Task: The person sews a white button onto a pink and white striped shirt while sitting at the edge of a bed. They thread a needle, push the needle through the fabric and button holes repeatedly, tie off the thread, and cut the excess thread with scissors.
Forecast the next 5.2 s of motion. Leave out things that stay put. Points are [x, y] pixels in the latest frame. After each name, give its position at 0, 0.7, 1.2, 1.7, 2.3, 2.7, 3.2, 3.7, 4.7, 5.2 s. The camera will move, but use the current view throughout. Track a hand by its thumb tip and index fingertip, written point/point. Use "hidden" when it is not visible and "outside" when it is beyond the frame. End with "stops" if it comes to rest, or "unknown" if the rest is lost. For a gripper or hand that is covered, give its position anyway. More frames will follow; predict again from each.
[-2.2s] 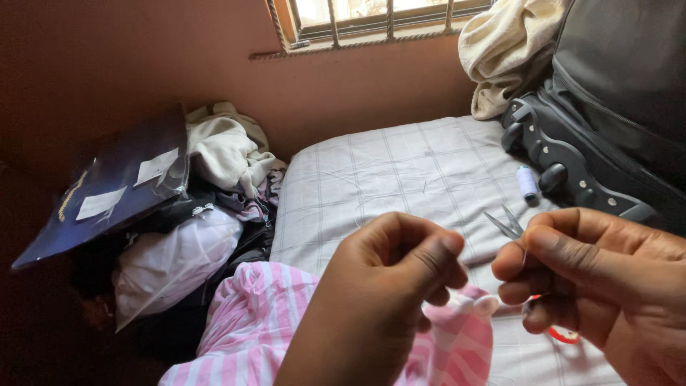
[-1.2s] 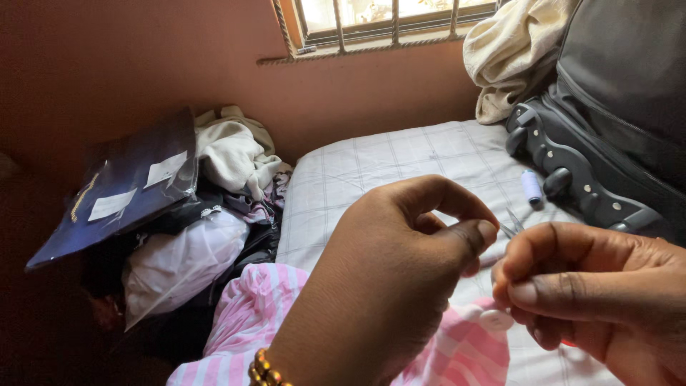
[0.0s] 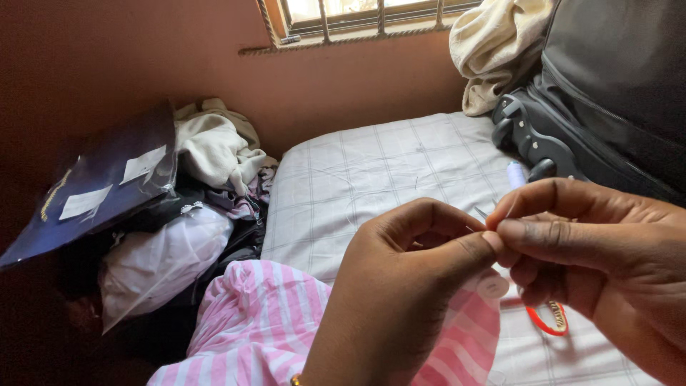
pink and white striped shirt with white button: [295, 327] [311, 330] [316, 329] [309, 330] [303, 329] [305, 329] [302, 330] [302, 328] [291, 322] [277, 319]
white thread strand: [498, 227] [485, 244] [490, 235] [498, 241] [481, 235] [491, 235] [495, 238] [495, 235] [497, 245] [504, 245]
left hand: [491, 244]/[489, 248] [471, 238]/[479, 250] [474, 227]/[482, 236] [483, 233]/[497, 239] [471, 219]/[486, 228] [475, 226]/[487, 236] [480, 231]/[491, 240] [477, 228]/[486, 236] [481, 238]/[491, 246] [475, 236]/[484, 246]
right hand: [524, 218]/[505, 221] [506, 244]/[530, 221] [513, 234]/[505, 223] [513, 260]/[512, 261] [549, 212]/[543, 198] [526, 233]/[522, 219] [515, 246]/[512, 232] [520, 237]/[513, 219] [520, 252]/[513, 246] [555, 228]/[541, 234]

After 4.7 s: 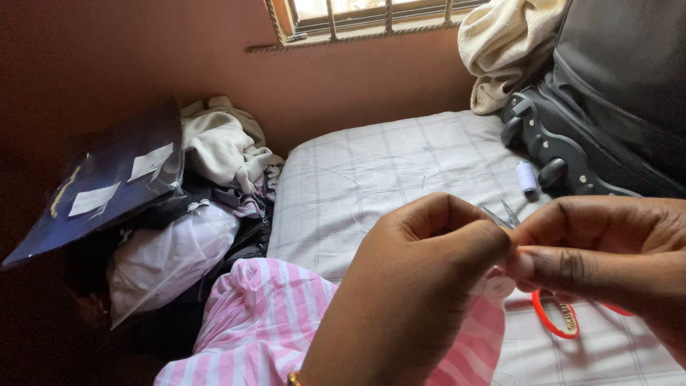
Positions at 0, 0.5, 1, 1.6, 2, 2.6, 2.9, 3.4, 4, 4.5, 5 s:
pink and white striped shirt with white button: [298, 324] [283, 320] [307, 316] [294, 314] [268, 306] [295, 316] [291, 316] [316, 319] [321, 323] stops
white thread strand: [510, 249] [517, 248] [509, 267] [526, 289] [515, 280] [510, 284] [542, 238] [531, 221] [523, 263] [523, 252] [525, 262]
left hand: [497, 242]/[506, 251] [491, 240]/[499, 250] [492, 261]/[488, 274] [476, 250]/[480, 260] [419, 228]/[424, 242] [507, 240]/[501, 238] [519, 225]/[503, 231] [518, 241]/[516, 250] [504, 239]/[514, 257] [509, 235]/[508, 259] [504, 244]/[498, 257]
right hand: [534, 256]/[526, 250] [570, 231]/[554, 237] [536, 270]/[529, 268] [547, 251]/[539, 273] [555, 253]/[545, 274] [536, 274]/[488, 266] [546, 256]/[528, 261] [550, 227]/[542, 223] [549, 259]/[557, 215] [552, 258]/[538, 225] [563, 263]/[543, 275]

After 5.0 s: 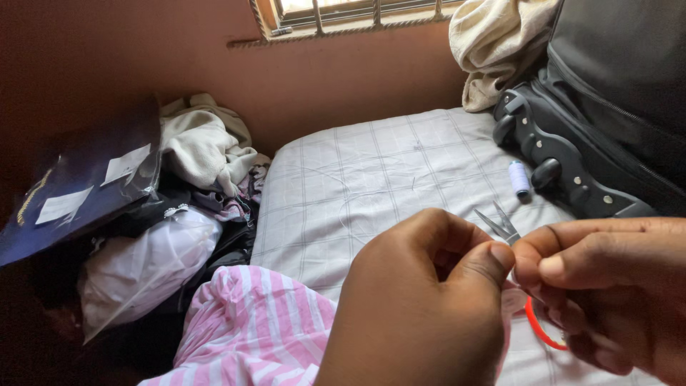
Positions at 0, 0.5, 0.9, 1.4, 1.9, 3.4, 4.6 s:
pink and white striped shirt with white button: [305, 335] [292, 333] [295, 332] [296, 332] [296, 334] [284, 334] [273, 328]
white thread strand: [514, 266] [497, 264] [501, 265] [528, 258] [516, 255] [495, 260] [528, 282]
left hand: [493, 250]/[486, 263] [488, 238]/[504, 256] [492, 241]/[498, 261] [504, 245]/[505, 262] [504, 238]/[498, 263] [485, 232]/[498, 249] [462, 246]/[461, 264]
right hand: [553, 266]/[533, 278] [575, 229]/[572, 209] [527, 288]/[527, 249] [541, 273]/[530, 208] [547, 270]/[532, 222] [547, 279]/[571, 236] [581, 268]/[571, 269]

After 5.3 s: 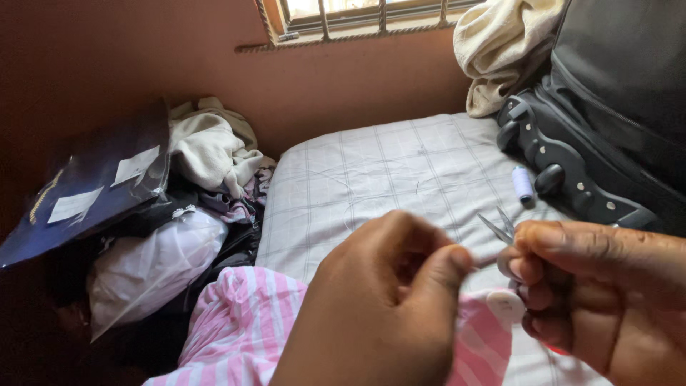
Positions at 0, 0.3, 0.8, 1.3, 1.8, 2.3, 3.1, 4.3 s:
pink and white striped shirt with white button: [273, 327] [296, 331] [309, 333] [312, 334] [306, 334] [310, 336] [303, 334] [427, 370]
white thread strand: [498, 263] [518, 254] [551, 239] [506, 238] [503, 226] [511, 226] [508, 231] [487, 243]
left hand: [459, 254]/[445, 263] [563, 254]/[534, 247] [560, 271]/[539, 260] [501, 245]/[501, 254] [494, 220]/[495, 233] [502, 211]/[498, 219] [500, 221]/[504, 225] [460, 226]/[458, 232]
right hand: [548, 236]/[525, 248] [592, 277]/[510, 257] [567, 250]/[550, 245] [519, 221]/[501, 222] [513, 223]/[519, 210] [523, 226]/[506, 233] [530, 235]/[531, 211] [502, 245]/[503, 245]

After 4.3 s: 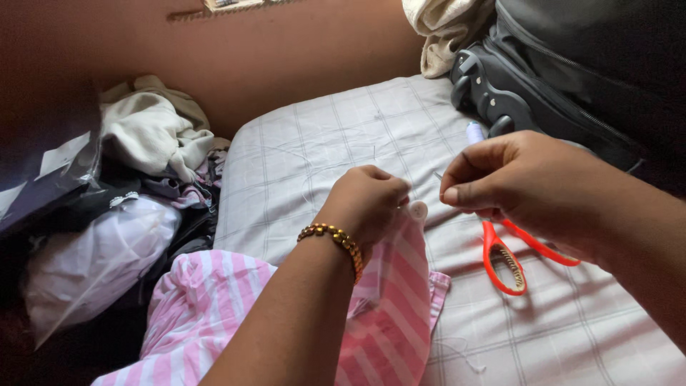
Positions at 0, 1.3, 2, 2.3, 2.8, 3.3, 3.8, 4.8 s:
pink and white striped shirt with white button: [381, 327] [380, 307] [382, 318] [386, 316] [399, 318] [387, 312] [396, 308] [376, 314]
white thread strand: [431, 199] [448, 166] [439, 178] [442, 184] [457, 184] [442, 178] [440, 178] [454, 205]
left hand: [405, 186]/[406, 193] [458, 147]/[455, 152] [440, 175]/[438, 182] [438, 180]/[429, 183] [452, 192]/[434, 185] [433, 171]/[444, 179] [431, 169]/[439, 174] [408, 186]/[397, 195]
right hand: [443, 199]/[445, 199] [461, 150]/[450, 158] [450, 163]/[442, 164] [456, 167]/[445, 175] [467, 177]/[458, 180] [452, 172]/[456, 165] [449, 179]/[446, 177] [491, 167]/[475, 175]

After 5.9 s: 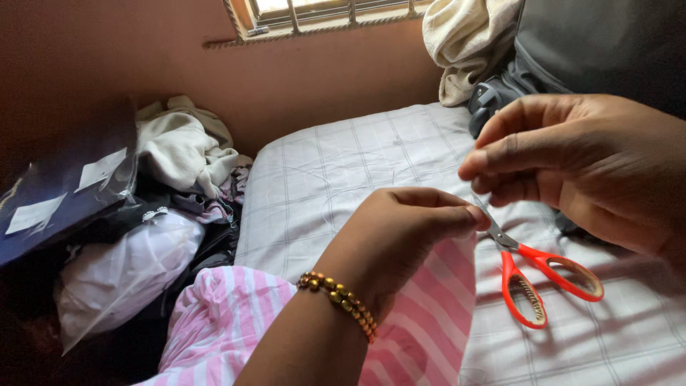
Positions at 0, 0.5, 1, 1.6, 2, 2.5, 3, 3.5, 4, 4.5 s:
pink and white striped shirt with white button: [413, 338] [392, 342] [391, 337] [379, 336] [367, 330] [373, 328] [371, 328] [369, 327] [360, 337] [360, 337]
red-handled scissors: [509, 244] [509, 244] [518, 249] [504, 194] [547, 222] [510, 208] [512, 207] [508, 200] [509, 186] [481, 220]
white thread strand: [475, 204] [440, 215] [433, 215] [423, 209] [415, 202] [435, 210] [428, 215] [414, 205] hidden hidden
left hand: [471, 215]/[477, 220] [428, 209]/[429, 215] [422, 203]/[424, 212] [409, 199]/[412, 207] [402, 184]/[406, 195] [425, 191]/[429, 202] [423, 193]/[427, 207] [409, 189]/[414, 201] [369, 178]/[359, 173] [473, 279]/[443, 293]
right hand: [494, 153]/[490, 151] [528, 298]/[556, 283] [540, 299]/[573, 271] [569, 236]/[528, 257] [596, 255]/[557, 256] [625, 238]/[562, 236] [597, 234]/[558, 227] [586, 218]/[564, 217] [544, 215]/[552, 221] [500, 256]/[530, 249]

